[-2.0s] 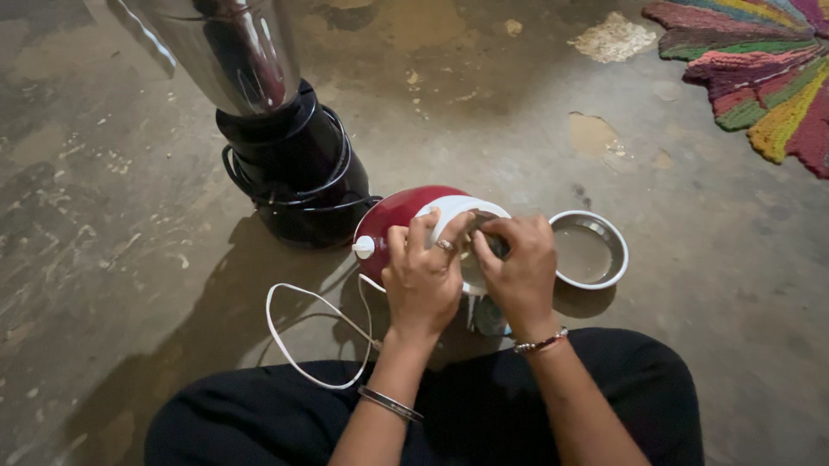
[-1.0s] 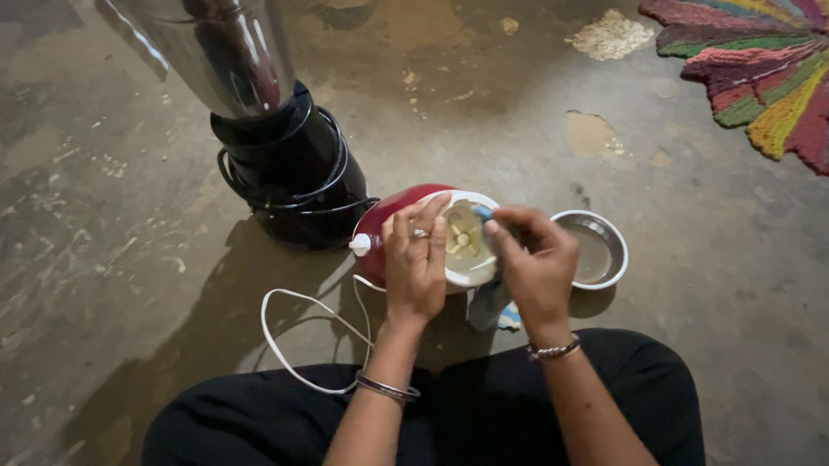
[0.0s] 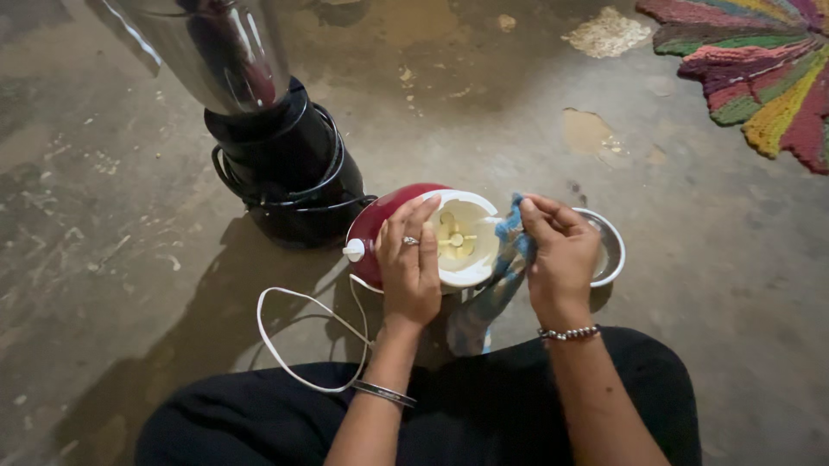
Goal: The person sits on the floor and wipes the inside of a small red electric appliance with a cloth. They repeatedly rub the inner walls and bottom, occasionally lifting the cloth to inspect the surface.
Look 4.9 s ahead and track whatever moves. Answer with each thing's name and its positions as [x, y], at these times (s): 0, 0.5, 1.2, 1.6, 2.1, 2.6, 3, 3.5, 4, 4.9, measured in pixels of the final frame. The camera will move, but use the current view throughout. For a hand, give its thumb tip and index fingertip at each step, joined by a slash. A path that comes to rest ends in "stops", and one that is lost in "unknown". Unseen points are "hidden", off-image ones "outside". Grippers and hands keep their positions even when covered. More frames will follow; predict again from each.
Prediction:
blue and cream zigzag cloth: [500, 272] [490, 280] [473, 284] [487, 271] [494, 260] [507, 252] [505, 249] [497, 264] [498, 284] [513, 291]
left hand: [428, 230]/[437, 199] [424, 229]/[433, 198] [424, 229]/[431, 198] [430, 233]/[437, 199] [429, 243]/[432, 206] [441, 257]/[448, 219] [433, 251]/[438, 215] [429, 244]/[430, 208] [436, 258]/[447, 223] [431, 262]/[443, 226]
right hand: [526, 205]/[526, 195] [493, 241]/[494, 224] [484, 254]/[481, 237] [507, 279]/[484, 250] [489, 323]/[449, 268] [523, 287]/[501, 266] [523, 295]/[499, 271] [478, 333]/[447, 275] [514, 319]/[469, 296] [460, 360]/[438, 292]

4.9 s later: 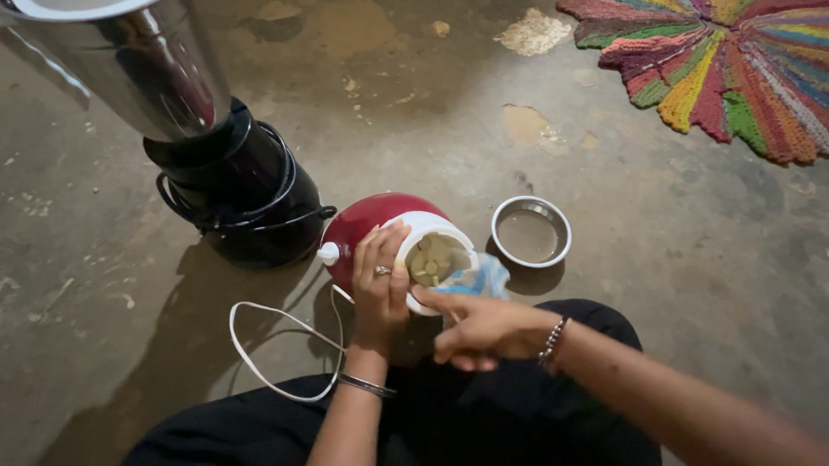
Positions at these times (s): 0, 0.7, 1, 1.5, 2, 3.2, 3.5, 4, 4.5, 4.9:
blue and cream zigzag cloth: [478, 282] [467, 285] [478, 271] [463, 283] [459, 285] [456, 319] [456, 311] [456, 307] [454, 303] [453, 310]
left hand: [398, 264]/[406, 228] [406, 257]/[412, 225] [419, 257]/[423, 224] [395, 262]/[399, 228] [398, 259]/[404, 223] [397, 257]/[401, 223] [399, 259]/[401, 225] [401, 262]/[402, 225] [396, 261]/[399, 226] [403, 268]/[404, 231]
right hand: [437, 354]/[408, 293] [466, 333]/[432, 297] [476, 308]/[479, 296] [446, 351]/[409, 286] [434, 341]/[415, 283] [439, 279]/[432, 269] [445, 280]/[425, 250] [461, 267]/[433, 249] [473, 272]/[444, 252] [455, 281]/[438, 252]

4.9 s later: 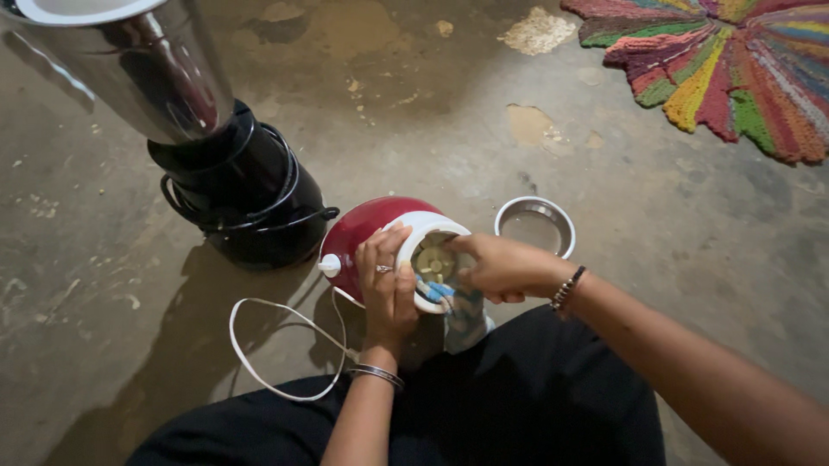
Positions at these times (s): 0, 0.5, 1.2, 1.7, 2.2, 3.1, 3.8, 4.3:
blue and cream zigzag cloth: [459, 308] [464, 319] [472, 320] [463, 324] [437, 308] [434, 302] stops
left hand: [408, 266]/[408, 229] [409, 266]/[409, 229] [436, 251]/[435, 218] [419, 262]/[421, 227] [398, 254]/[401, 220] [396, 248]/[396, 212] [401, 248]/[402, 214] [392, 248]/[391, 213]
right hand: [461, 278]/[443, 250] [455, 292]/[424, 268] [456, 270]/[446, 251] [437, 269]/[450, 249] [429, 276]/[441, 287] [424, 260]/[411, 238] [438, 276]/[419, 257] [449, 274]/[407, 253]

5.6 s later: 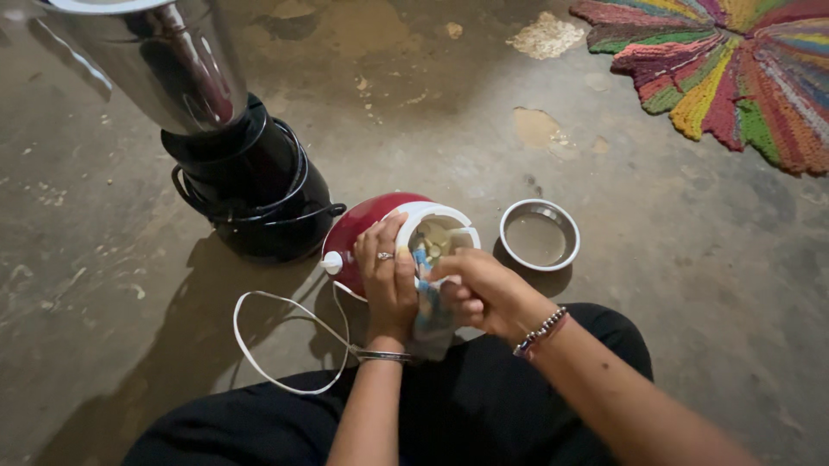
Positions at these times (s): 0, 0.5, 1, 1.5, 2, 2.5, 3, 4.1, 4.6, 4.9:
left hand: [406, 251]/[404, 216] [427, 247]/[409, 209] [414, 247]/[403, 207] [412, 253]/[415, 210] [431, 252]/[419, 205] [417, 245]/[419, 206] [408, 246]/[412, 201] [413, 251]/[401, 200] [406, 252]/[404, 203] [397, 223]/[401, 200]
right hand: [433, 272]/[444, 272] [448, 272]/[463, 282] [449, 295]/[437, 270] [441, 269]/[421, 246] [448, 270]/[434, 246] [451, 262]/[452, 246] [457, 268]/[424, 237] [447, 252]/[445, 243] [447, 260]/[423, 243] [436, 249]/[413, 240]

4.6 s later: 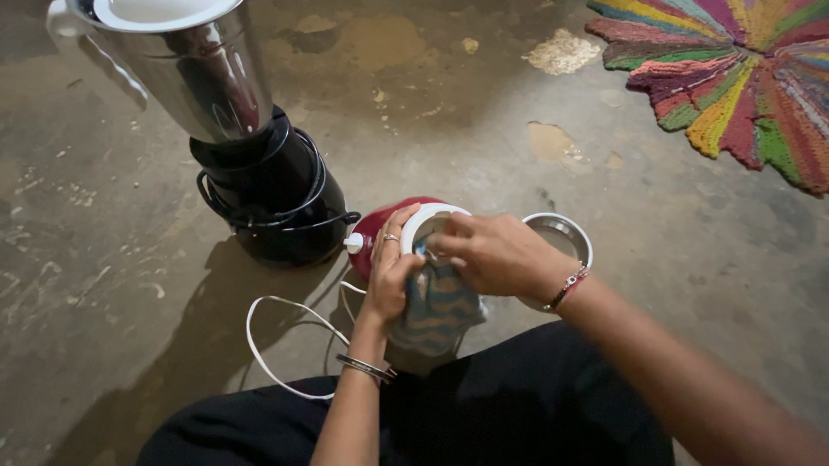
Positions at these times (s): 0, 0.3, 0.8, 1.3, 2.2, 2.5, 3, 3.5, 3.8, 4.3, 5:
blue and cream zigzag cloth: [437, 300] [435, 299] [440, 304] [438, 300] [434, 289] [425, 294] [468, 278] [468, 283] [462, 276] [469, 258] [471, 271]
left hand: [416, 257]/[415, 209] [409, 228]/[413, 207] [405, 225]/[418, 207] [404, 222]/[414, 206] [402, 218]/[411, 203] [406, 217]/[413, 201] [413, 217]/[420, 199] [405, 219]/[414, 203] [407, 220]/[420, 204] [427, 219]/[439, 205] [434, 221]/[442, 205]
right hand: [455, 265]/[433, 249] [445, 255]/[423, 245] [437, 255]/[442, 254] [450, 256]/[428, 257] [450, 252]/[432, 226] [442, 294]/[427, 260] [489, 276]/[468, 226] [448, 277]/[426, 229] [442, 276]/[424, 250] [468, 269]/[448, 237] [468, 287]/[479, 263]

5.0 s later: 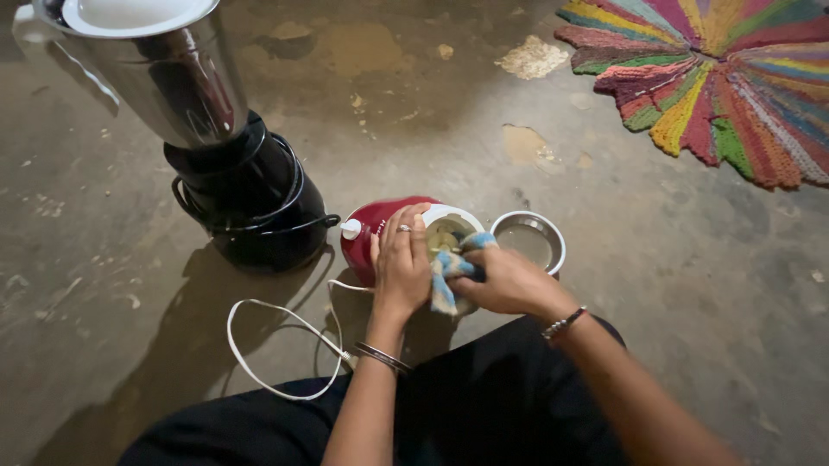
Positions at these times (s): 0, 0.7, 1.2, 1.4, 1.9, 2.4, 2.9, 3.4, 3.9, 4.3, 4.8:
red and white mixer base: [408, 246] [411, 249] [405, 248] [400, 250] [394, 253] [400, 246] [405, 250] [404, 248] [409, 249] [401, 249] [387, 250]
blue and cream zigzag cloth: [455, 269] [448, 281] [439, 277] [431, 273] [427, 277] [443, 277] [435, 297] [460, 289] [440, 276] [433, 277] [405, 264]
left hand: [418, 222]/[426, 206] [414, 227]/[425, 213] [399, 225]/[411, 213] [394, 222]/[404, 209] [387, 228]/[394, 209] [404, 221]/[410, 204] [400, 227]/[409, 209] [421, 228]/[426, 212] [411, 227]/[415, 211] [414, 243]/[404, 210] [412, 238]/[400, 206]
right hand: [452, 285]/[462, 262] [461, 308]/[447, 295] [463, 271]/[417, 265] [437, 267]/[420, 260] [423, 276]/[409, 258] [455, 255]/[422, 246] [432, 271]/[438, 265] [455, 256]/[459, 251] [448, 265]/[455, 254] [449, 255]/[435, 242] [430, 251]/[445, 246]

